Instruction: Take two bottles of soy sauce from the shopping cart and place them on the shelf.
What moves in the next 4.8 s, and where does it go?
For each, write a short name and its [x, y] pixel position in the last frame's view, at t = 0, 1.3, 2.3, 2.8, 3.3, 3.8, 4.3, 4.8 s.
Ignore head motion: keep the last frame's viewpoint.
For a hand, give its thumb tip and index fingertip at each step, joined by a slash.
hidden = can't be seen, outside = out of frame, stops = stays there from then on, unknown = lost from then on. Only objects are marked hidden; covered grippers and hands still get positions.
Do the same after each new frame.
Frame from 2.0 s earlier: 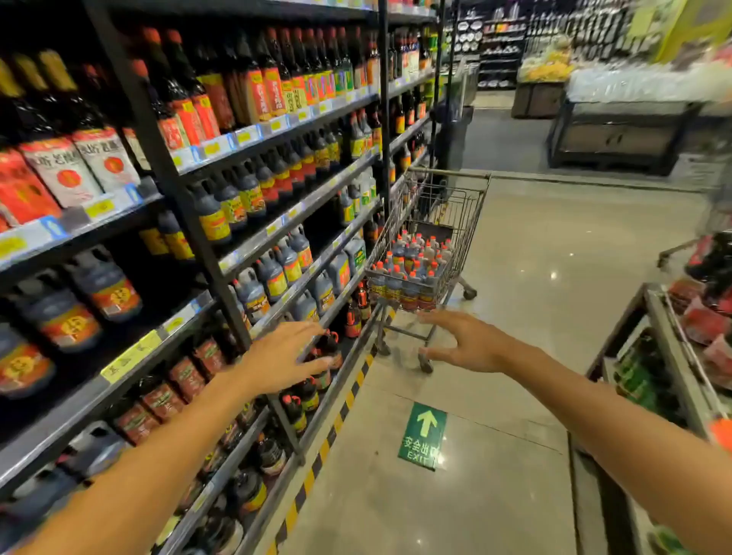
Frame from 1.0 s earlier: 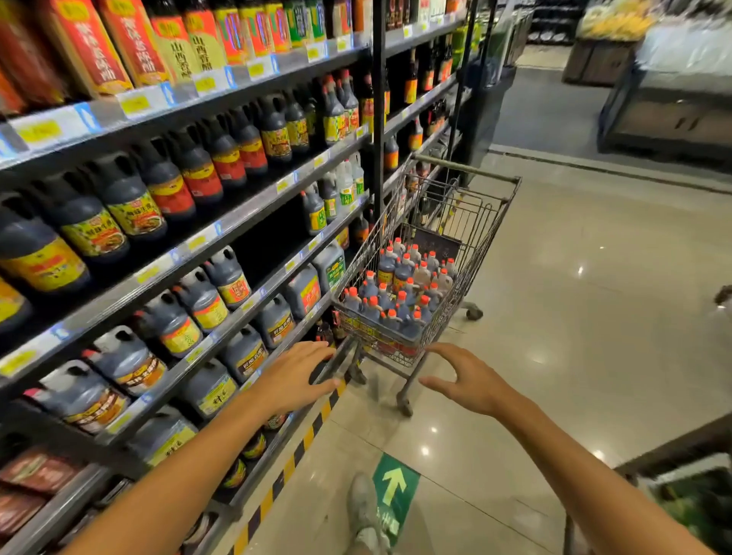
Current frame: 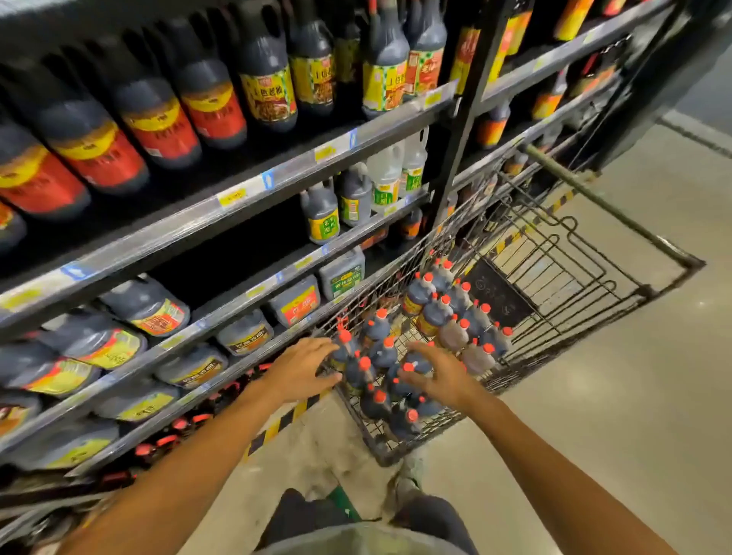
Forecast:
dark soy sauce jug with red cap and yellow-green label: [359, 372] [358, 366] [302, 349] [287, 370] [285, 371] [280, 358] [284, 359] [286, 362]
left hand: [345, 375]/[336, 345] [336, 371]/[331, 349] [318, 365]/[299, 346] [303, 383]/[283, 365] [304, 383]/[284, 362] [300, 368]/[276, 344] [305, 369]/[278, 348] [307, 374]/[283, 351]
right hand: [402, 374]/[407, 349] [370, 363]/[370, 356] [353, 341]/[360, 318] [321, 359]/[352, 340] [328, 359]/[351, 339] [357, 354]/[358, 355] [337, 367]/[354, 350] [341, 371]/[356, 348]

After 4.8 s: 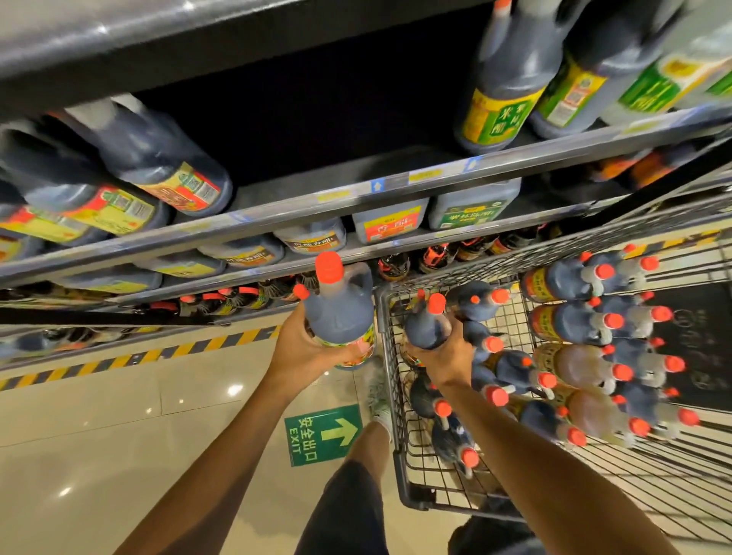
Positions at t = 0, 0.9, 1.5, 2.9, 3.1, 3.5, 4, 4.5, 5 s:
left hand: [360, 352]/[339, 305] outside/[519, 57] unknown
right hand: [408, 345]/[441, 322] outside unknown

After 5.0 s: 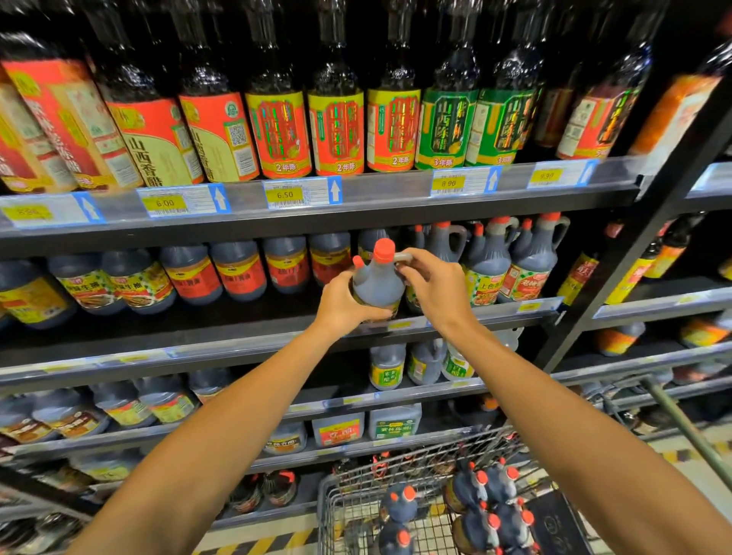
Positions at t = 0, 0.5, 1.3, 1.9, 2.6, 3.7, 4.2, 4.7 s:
dark soy sauce jug with red cap and yellow-green label: [435, 254] [435, 254] [435, 271] stops
dark soy sauce jug with red cap and red-yellow label: hidden hidden hidden outside outside outside outside [319, 553]
left hand: [391, 312]/[366, 279] [387, 299]/[365, 293] [385, 308]/[361, 290] [373, 337]/[351, 297] outside outside outside/[356, 541] outside/[321, 532]
right hand: [405, 267]/[399, 256] [445, 292]/[463, 281] [425, 298]/[451, 295] [436, 334]/[456, 298] outside outside/[375, 554] outside/[370, 524] outside

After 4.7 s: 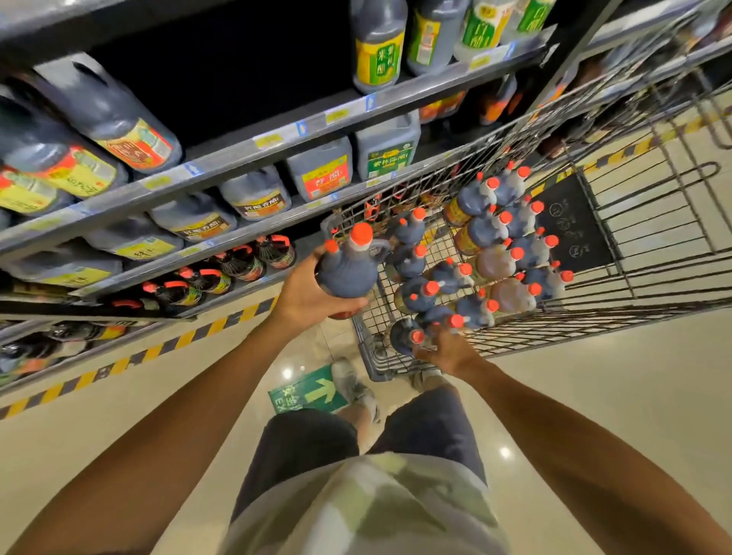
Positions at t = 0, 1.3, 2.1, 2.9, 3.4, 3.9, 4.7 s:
dark soy sauce jug with red cap and red-yellow label: [347, 272] [314, 283] [302, 292] [164, 143] hidden hidden outside
dark soy sauce jug with red cap and red-yellow label: [406, 336] [384, 317] [375, 314] [415, 140] outside outside outside
left hand: [371, 298]/[342, 256] [334, 306]/[310, 277] [327, 309]/[300, 285] [226, 198]/[161, 93] outside outside outside
right hand: [411, 355]/[425, 337] [376, 341]/[387, 301] [368, 330]/[377, 297] [399, 198]/[427, 94] outside outside outside

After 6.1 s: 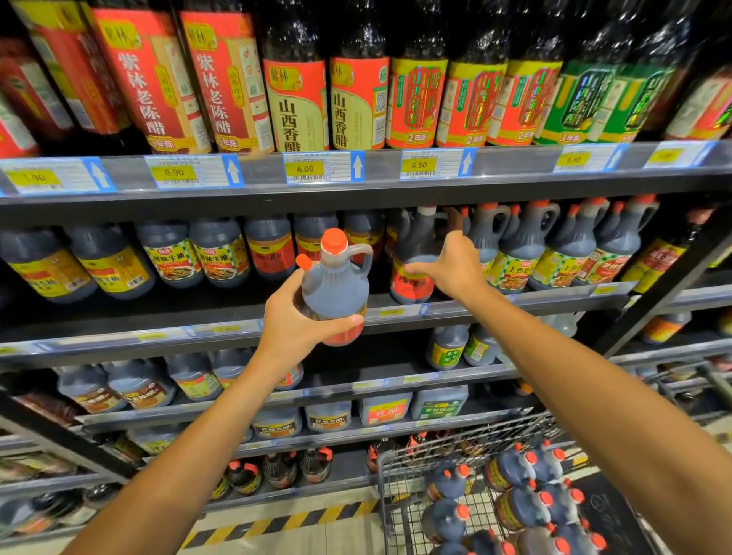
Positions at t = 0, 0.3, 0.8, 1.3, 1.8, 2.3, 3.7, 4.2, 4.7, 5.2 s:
dark soy sauce jug with red cap and red-yellow label: [335, 291] [333, 291] [354, 286] [365, 264] [360, 262] [360, 262] [366, 258] [366, 258] hidden hidden
left hand: [359, 317]/[332, 273] [357, 317]/[330, 273] [376, 313]/[352, 263] [382, 289]/[355, 264] [377, 278]/[347, 251] [374, 294]/[344, 282] [379, 384]/[374, 338] [436, 529]/[422, 489] [437, 554]/[443, 524] outside/[433, 527]
right hand: [404, 268]/[444, 258] [414, 267]/[444, 243] [392, 260]/[385, 243] [394, 240]/[390, 228] [428, 280]/[437, 274] [405, 280]/[441, 287] [472, 395]/[471, 358] [531, 554]/[519, 527] outside outside/[474, 549]

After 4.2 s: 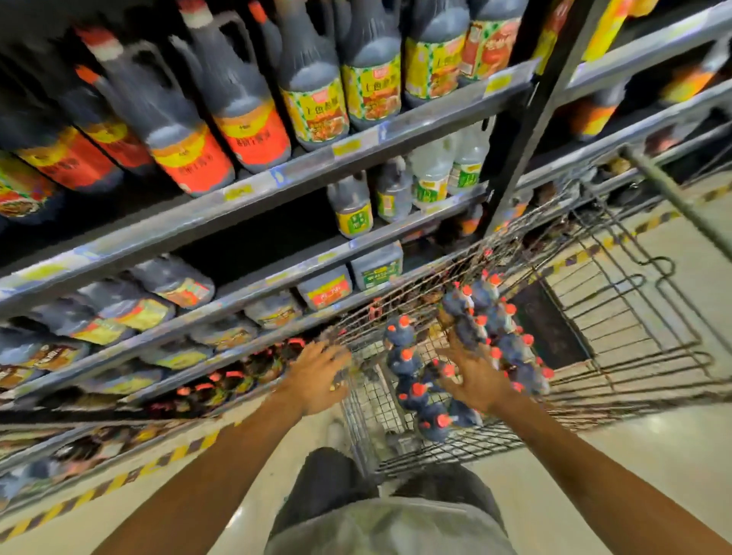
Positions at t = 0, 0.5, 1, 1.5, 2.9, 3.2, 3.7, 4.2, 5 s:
dark soy sauce jug with red cap and yellow food-picture label: [412, 392] [412, 392] [408, 391] [403, 368] [385, 358] [386, 353] [380, 349] [373, 339] [336, 328]
dark soy sauce jug with red cap and yellow label: [433, 422] [433, 422] [433, 422] [433, 422] [411, 406] [409, 398] [412, 405] [420, 399] [430, 349]
left hand: [354, 383]/[346, 354] [379, 395]/[385, 371] [376, 398]/[383, 374] [392, 394]/[393, 350] [387, 377]/[382, 348] [387, 370]/[382, 341] [381, 364]/[381, 341] [381, 348]/[377, 329] [345, 350]/[329, 310]
right hand: [438, 378]/[437, 357] [434, 417]/[442, 394] [421, 400]/[420, 379] [410, 346]/[431, 352] [415, 400]/[424, 394] [398, 406]/[415, 391] [389, 405]/[425, 397] [395, 396]/[420, 399] [414, 369]/[446, 371]

